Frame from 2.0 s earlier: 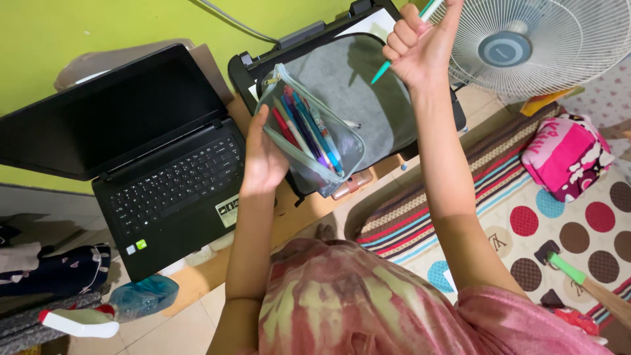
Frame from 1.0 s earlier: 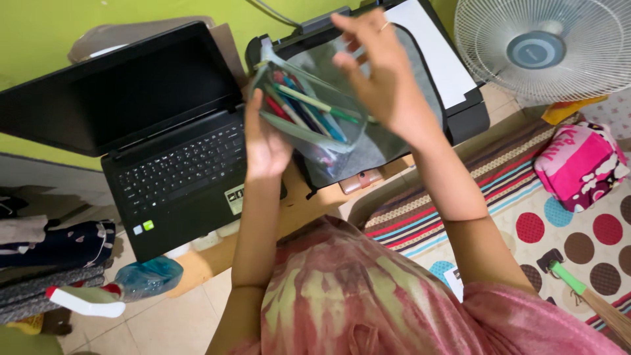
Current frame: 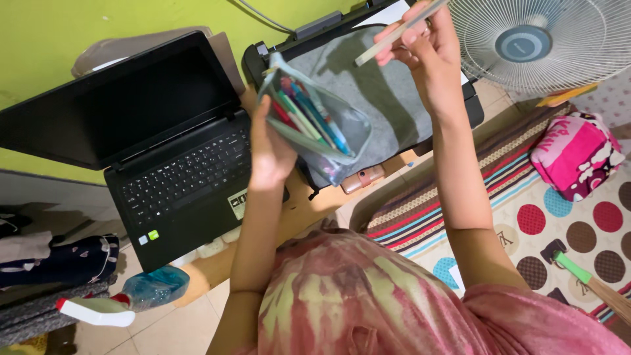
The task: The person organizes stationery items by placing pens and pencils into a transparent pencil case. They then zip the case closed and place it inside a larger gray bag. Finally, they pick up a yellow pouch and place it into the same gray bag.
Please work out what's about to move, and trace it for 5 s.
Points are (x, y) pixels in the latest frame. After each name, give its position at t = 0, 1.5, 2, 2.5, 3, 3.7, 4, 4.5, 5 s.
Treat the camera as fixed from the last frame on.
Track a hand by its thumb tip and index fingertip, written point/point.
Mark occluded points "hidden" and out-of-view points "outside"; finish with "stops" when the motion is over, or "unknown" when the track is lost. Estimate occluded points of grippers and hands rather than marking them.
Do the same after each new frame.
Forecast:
translucent mesh pencil case: (315, 120) (326, 148) (323, 165) (339, 167) (344, 168) (354, 139) (347, 141) (338, 146) (345, 153)
pale gray pen: (399, 33) (332, 155) (332, 155) hidden hidden hidden hidden hidden hidden
small pinkish-brown wallet: (362, 179) (384, 125) (409, 134) (358, 150) (340, 156) (366, 144) (357, 145) (341, 152) (342, 150)
left hand: (263, 99)/(282, 80) (279, 123)/(311, 112) (278, 147)/(298, 134) (306, 143)/(320, 132) (304, 142)/(327, 133) (363, 144)/(336, 138) (348, 152)/(339, 148) (337, 154)/(336, 158) (337, 153)/(336, 157)
right hand: (409, 32)/(410, 22) (397, 122)/(411, 125) (422, 137)/(416, 134) (365, 151)/(371, 117) (355, 161)/(379, 135) (367, 173)/(367, 134) (363, 169)/(363, 136) (351, 171)/(353, 153) (351, 163)/(356, 153)

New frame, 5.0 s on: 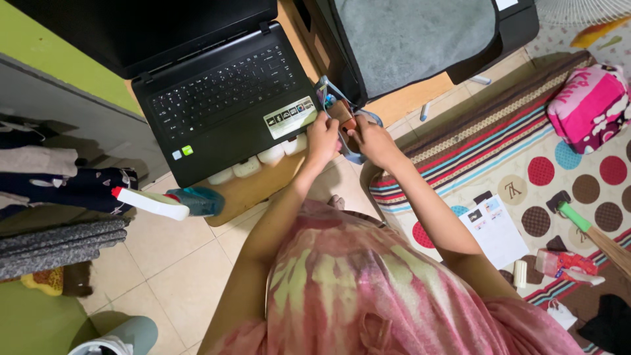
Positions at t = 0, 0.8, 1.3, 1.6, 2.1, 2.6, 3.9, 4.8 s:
translucent mesh pencil case: (344, 118) (340, 119) (340, 118) (340, 117) (340, 116) (345, 129) (340, 67) (352, 56)
small pinkish-brown wallet: (342, 115) hidden hidden outside stops
left hand: (336, 118)/(335, 122) (325, 79)/(335, 76) (320, 72)/(331, 69) (322, 66)/(332, 65) (322, 69)/(326, 63) (338, 85)/(341, 79) (325, 86)/(346, 80) (343, 68)/(358, 61)
right hand: (350, 130)/(356, 119) (342, 102)/(336, 84) (343, 93)/(340, 88) (355, 107)/(352, 100) (355, 103)/(352, 99) (359, 125)/(359, 117) (360, 51)/(366, 40) (373, 31)/(376, 16)

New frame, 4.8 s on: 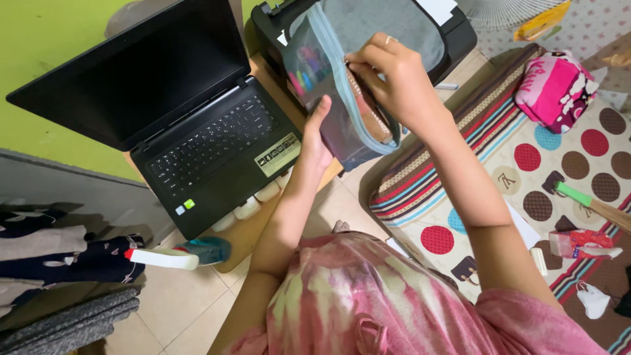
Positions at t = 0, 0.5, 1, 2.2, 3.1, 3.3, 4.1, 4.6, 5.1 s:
translucent mesh pencil case: (337, 91) (344, 90) (357, 107) (354, 48) (341, 49) (344, 53) (337, 65) (335, 59) (330, 54)
left hand: (330, 101)/(340, 92) (339, 102)/(343, 87) (341, 73)/(309, 37) outside outside outside (339, 34)/(319, 33) outside outside
right hand: (354, 69)/(355, 57) (374, 69)/(374, 60) (370, 54)/(370, 53) outside outside (349, 2)/outside (331, 5)/(333, 2) outside/(323, 3) (337, 23)/(340, 28)

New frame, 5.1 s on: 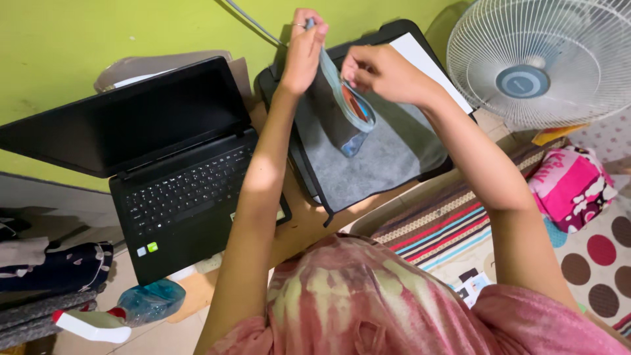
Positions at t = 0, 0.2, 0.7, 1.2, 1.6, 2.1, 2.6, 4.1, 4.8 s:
translucent mesh pencil case: (340, 99) (342, 101) (340, 105) (335, 98) (339, 99) (326, 83) (354, 78) (406, 208) (352, 156)
left hand: (326, 28)/(325, 37) (333, 27)/(329, 37) (335, 25)/(327, 36) (341, 99)/(326, 99) (334, 88)/(332, 93) (317, 36)/(312, 40) (324, 33)/(336, 29) (311, 183)/(309, 181) (318, 179)/(317, 177)
right hand: (350, 74)/(352, 79) (351, 72)/(351, 76) (347, 79)/(350, 81) (344, 78)/(347, 78) (344, 81)/(344, 86) (345, 114)/(347, 111) (362, 113)/(357, 90) (439, 224)/(425, 222) (363, 166)/(364, 169)

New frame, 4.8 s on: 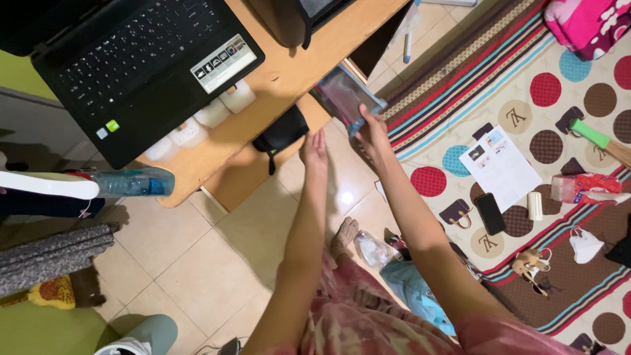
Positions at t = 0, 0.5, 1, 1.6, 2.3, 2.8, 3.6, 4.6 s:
translucent mesh pencil case: (348, 97) (342, 85) hidden hidden hidden hidden hidden hidden
gray and yellow cloth: (380, 166) (380, 166) (380, 166) (380, 166) (270, 93) (203, 101) (239, 76) (280, 140)
blank white paper: (525, 4) (525, 4) (525, 4) (525, 4) (525, 4) (328, 14) outside (225, 66)
wooden sliding keyboard tray: (261, 163) (261, 163) hidden hidden hidden hidden hidden outside
left hand: (309, 129)/(309, 126) (308, 132)/(311, 130) (294, 114)/(292, 111) (354, 155)/(357, 151) (272, 54)/(278, 15) (158, 66)/(180, 63) (291, 47)/(306, 53) (268, 92)/(276, 85)
right hand: (363, 109)/(365, 112) (350, 80)/(361, 90) (371, 120)/(366, 126) (438, 85)/(430, 80) (434, 10)/outside outside outside (289, 80)/(273, 77)

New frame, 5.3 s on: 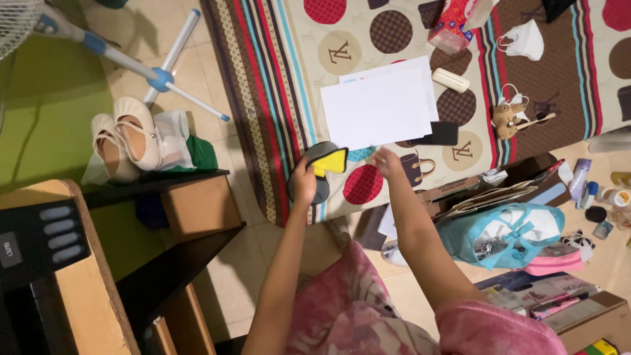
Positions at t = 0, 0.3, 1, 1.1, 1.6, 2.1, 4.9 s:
gray and yellow cloth: (319, 170) (328, 171) (371, 90) (373, 67) (344, 70) (361, 118) (200, 124)
left hand: (310, 166)/(307, 156) (314, 160)/(313, 152) (289, 81)/(299, 58) (259, 77)/(278, 45) (200, 112)/(210, 121) (232, 121)/(235, 86) unknown
right hand: (381, 140)/(377, 140) (366, 148)/(359, 149) (418, 71)/(407, 64) (433, 41)/(424, 31) (470, 22)/(469, 31) (465, 24)/(470, 34) (272, 96)/(259, 94)

